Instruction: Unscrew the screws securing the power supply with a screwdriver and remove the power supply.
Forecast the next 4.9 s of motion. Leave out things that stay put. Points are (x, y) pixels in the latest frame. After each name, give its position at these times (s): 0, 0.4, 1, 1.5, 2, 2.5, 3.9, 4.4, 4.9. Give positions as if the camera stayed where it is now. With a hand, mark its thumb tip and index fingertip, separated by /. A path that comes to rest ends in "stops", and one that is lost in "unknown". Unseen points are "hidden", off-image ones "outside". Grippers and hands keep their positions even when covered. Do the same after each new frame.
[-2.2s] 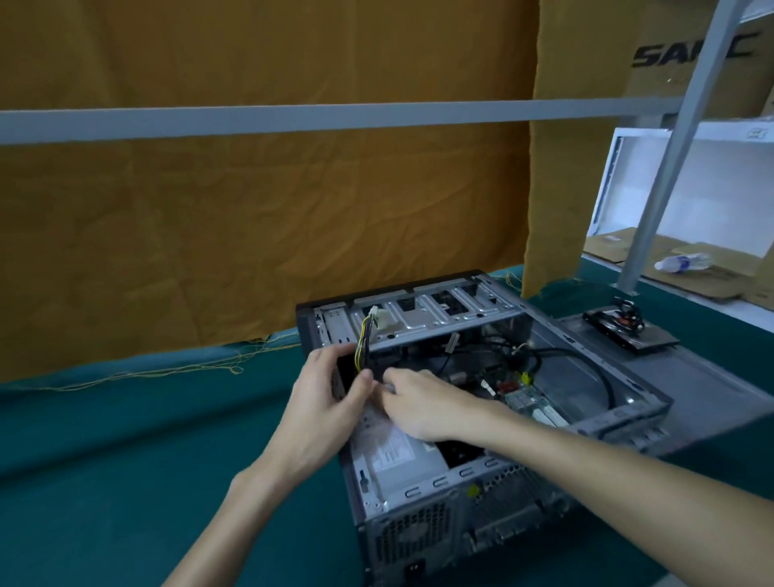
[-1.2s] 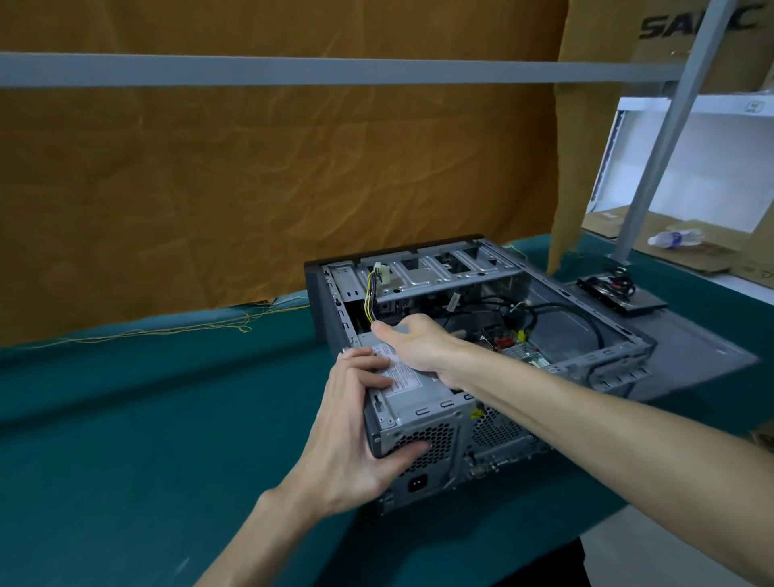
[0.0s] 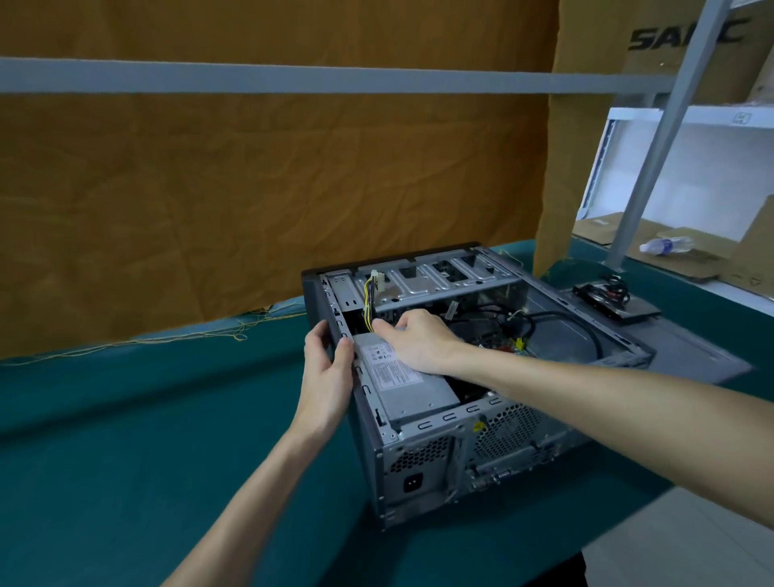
gray power supply unit: (405, 381) (405, 377) (401, 383) (406, 379) (404, 383) (401, 380) (400, 379) (419, 370) (423, 373)
right hand: (374, 319)/(410, 348) (372, 316)/(407, 345) (359, 321)/(391, 346) (373, 316)/(399, 345) (360, 320)/(386, 343) (357, 314)/(385, 339) (364, 314)/(398, 341) (392, 305)/(424, 333) (385, 302)/(430, 342)

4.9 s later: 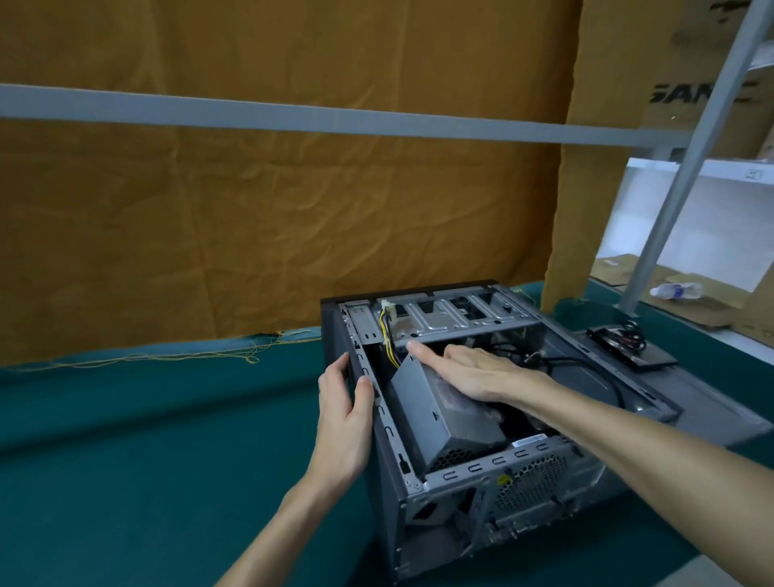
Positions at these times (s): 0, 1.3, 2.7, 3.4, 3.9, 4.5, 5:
gray power supply unit: (444, 414) (488, 295) (627, 257) (617, 282) (611, 306) (601, 316) (601, 321)
gray and white screwdriver: hidden hidden (585, 362) (630, 394) (640, 410) stops
left hand: (362, 375)/(349, 352) (454, 287)/(454, 302) (632, 270)/(609, 208) (626, 287)/(600, 237) (621, 307)/(593, 262) (613, 316)/(584, 274) (608, 322)/(583, 282)
right hand: (410, 339)/(450, 381) (550, 249)/(515, 263) (622, 326)/(634, 327) (622, 400)/(632, 393) (638, 410)/(645, 412) (616, 353)/(630, 324) (626, 348)/(636, 338)

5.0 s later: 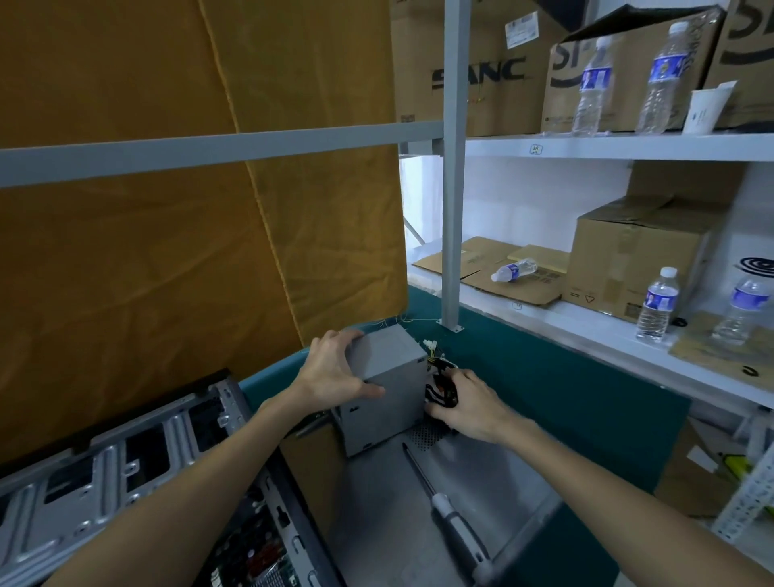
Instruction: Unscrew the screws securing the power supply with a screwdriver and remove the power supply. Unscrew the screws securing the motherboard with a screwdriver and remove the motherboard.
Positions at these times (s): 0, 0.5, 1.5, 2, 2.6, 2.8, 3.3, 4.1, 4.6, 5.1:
open desktop computer case: (163, 526) (163, 526) (163, 526) (163, 526) (163, 526) (191, 575) outside outside outside outside
gray power supply unit: (379, 387) (376, 388) (382, 384) (375, 384) (351, 394) stops
gray and white screwdriver: (445, 510) (445, 510) (445, 510) (445, 510) (444, 485) (363, 449) (282, 474) (246, 466) (214, 467) (182, 486)
left hand: (385, 389)/(359, 331) (380, 387)/(353, 331) (386, 379)/(356, 327) (376, 373)/(349, 329) (218, 463)/(239, 436) (136, 515)/(165, 466) outside/(105, 485) outside/(73, 502) outside/(22, 536) outside
right hand: (425, 406)/(443, 379) (429, 372)/(421, 343) (430, 398)/(455, 363) (427, 396)/(448, 379) (428, 487)/(432, 502) (337, 457)/(337, 458) (264, 495)/(294, 508) (237, 487)/(248, 481) (192, 495)/(217, 462) (139, 545)/(170, 477)

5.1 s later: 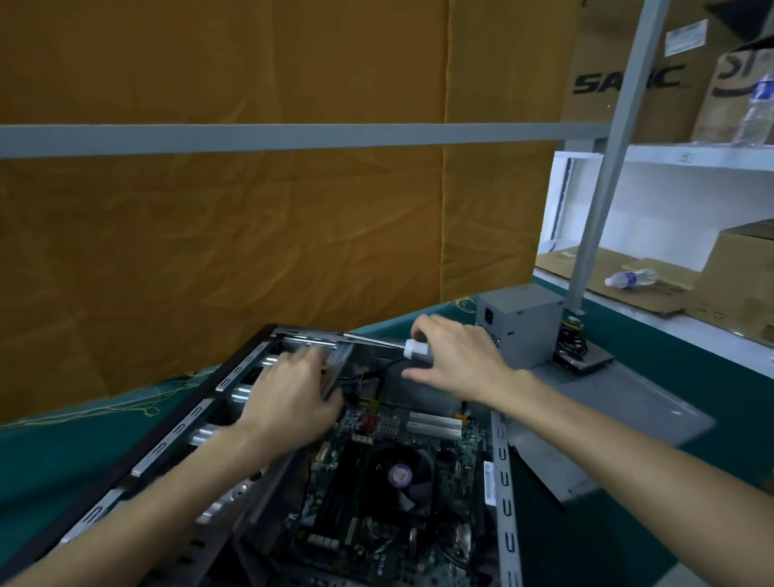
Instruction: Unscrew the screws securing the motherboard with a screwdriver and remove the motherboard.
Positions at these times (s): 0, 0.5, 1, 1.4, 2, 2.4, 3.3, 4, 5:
gray and white screwdriver: (416, 350) (423, 338) (388, 363) (382, 374) (382, 376) (381, 375) (376, 382) (374, 387) (376, 389)
left hand: (334, 386)/(331, 355) (399, 377)/(382, 380) (382, 392)/(377, 407) (377, 400)/(369, 409) (377, 404)/(371, 408) (377, 400)/(371, 405) (364, 437)/(363, 446) (353, 455)/(367, 440) (369, 429)/(364, 424)
right hand: (401, 372)/(417, 339) (425, 320)/(428, 311) (374, 345)/(382, 339) (369, 356)/(380, 349) (369, 360)/(381, 353) (368, 359)/(379, 350) (375, 376)/(368, 356) (365, 380)/(386, 376) (355, 372)/(372, 354)

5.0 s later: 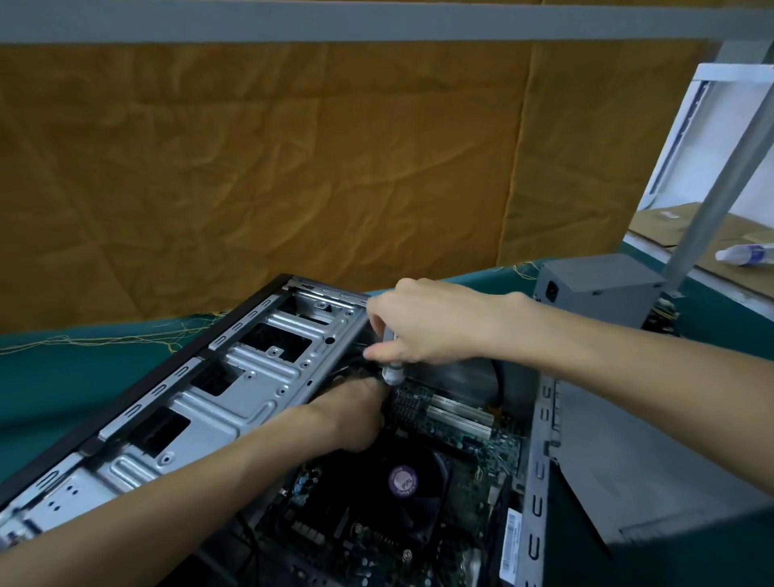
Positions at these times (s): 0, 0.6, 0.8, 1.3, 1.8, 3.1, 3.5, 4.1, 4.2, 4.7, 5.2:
gray and white screwdriver: (393, 369) (397, 371) (403, 370) (401, 368) (405, 369) (401, 369) (405, 368) (407, 366) (410, 368) (405, 370) (406, 373)
left hand: (381, 411)/(377, 402) (395, 423)/(388, 395) (396, 420)/(393, 384) (394, 421)/(393, 392) (395, 421)/(395, 385) (395, 423)/(388, 394) (392, 426)/(382, 417) (389, 427)/(388, 420) (389, 427)/(387, 421) (391, 424)/(381, 415) (392, 424)/(389, 400)
right hand: (365, 351)/(390, 329) (398, 374)/(383, 350) (380, 351)/(404, 329) (396, 363)/(388, 334) (380, 356)/(401, 321) (392, 369)/(391, 337) (382, 353)/(398, 322) (409, 371)/(392, 334) (388, 357)/(408, 321) (406, 374)/(392, 344) (383, 358)/(405, 326)

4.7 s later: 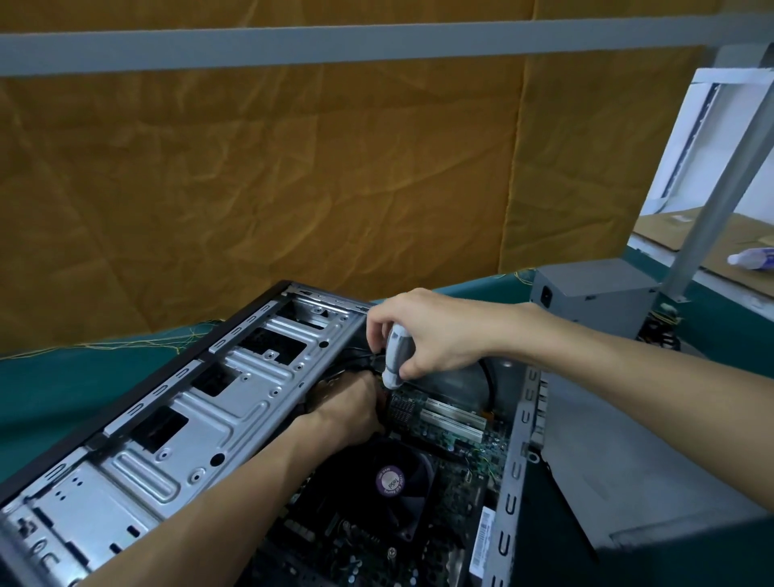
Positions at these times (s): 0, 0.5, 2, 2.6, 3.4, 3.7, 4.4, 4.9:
gray and white screwdriver: (393, 373) (394, 376) (406, 346) (464, 268) (468, 308) (558, 284) (507, 340) (505, 340)
left hand: (385, 426)/(375, 417) (386, 427)/(383, 403) (387, 424)/(379, 402) (399, 402)/(398, 404) (430, 311)/(441, 318) (459, 315)/(462, 316) (446, 331)/(450, 317) (405, 327)/(410, 313)
right hand: (394, 376)/(381, 347) (372, 361)/(394, 330) (389, 336)/(407, 322) (475, 281)/(446, 285) (433, 316)/(437, 318) (511, 295)/(515, 297) (512, 353)/(511, 353) (503, 347)/(503, 357)

